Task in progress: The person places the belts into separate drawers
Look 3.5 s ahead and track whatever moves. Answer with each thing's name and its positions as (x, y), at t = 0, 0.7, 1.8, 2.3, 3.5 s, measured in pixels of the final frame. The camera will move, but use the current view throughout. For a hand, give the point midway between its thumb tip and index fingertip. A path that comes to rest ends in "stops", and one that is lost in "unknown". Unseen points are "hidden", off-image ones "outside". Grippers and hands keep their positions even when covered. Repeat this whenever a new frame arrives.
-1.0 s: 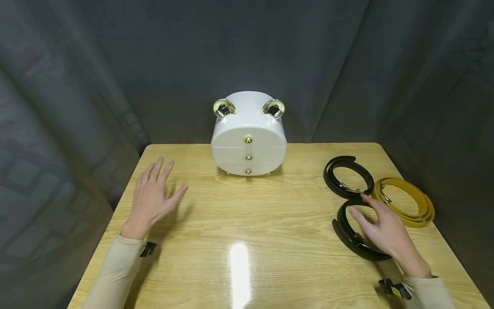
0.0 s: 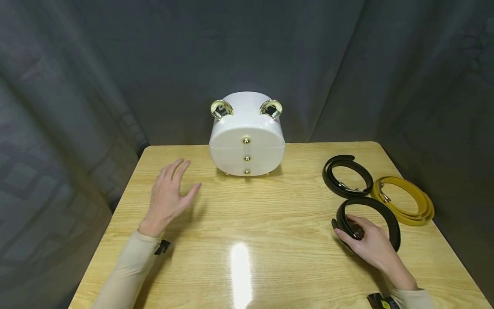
left hand: (195, 174) (215, 170) (242, 149) (248, 143) (251, 142)
right hand: (346, 225) (347, 227) (347, 231) (348, 230) (348, 234)

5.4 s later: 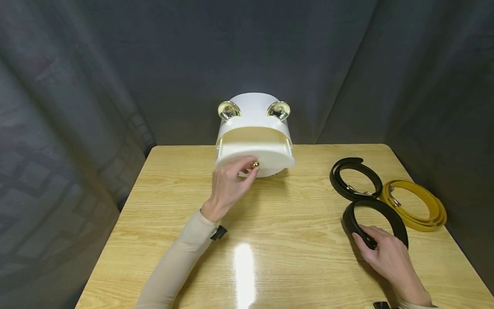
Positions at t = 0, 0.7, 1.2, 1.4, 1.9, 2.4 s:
wide coiled black belt: (375, 227) (375, 223) (382, 214) (384, 211) (384, 203) (379, 197)
left hand: (260, 165) (259, 170) (259, 174) (245, 172) (214, 155) (219, 152)
right hand: (362, 235) (368, 234) (378, 226) (382, 222) (383, 216) (378, 209)

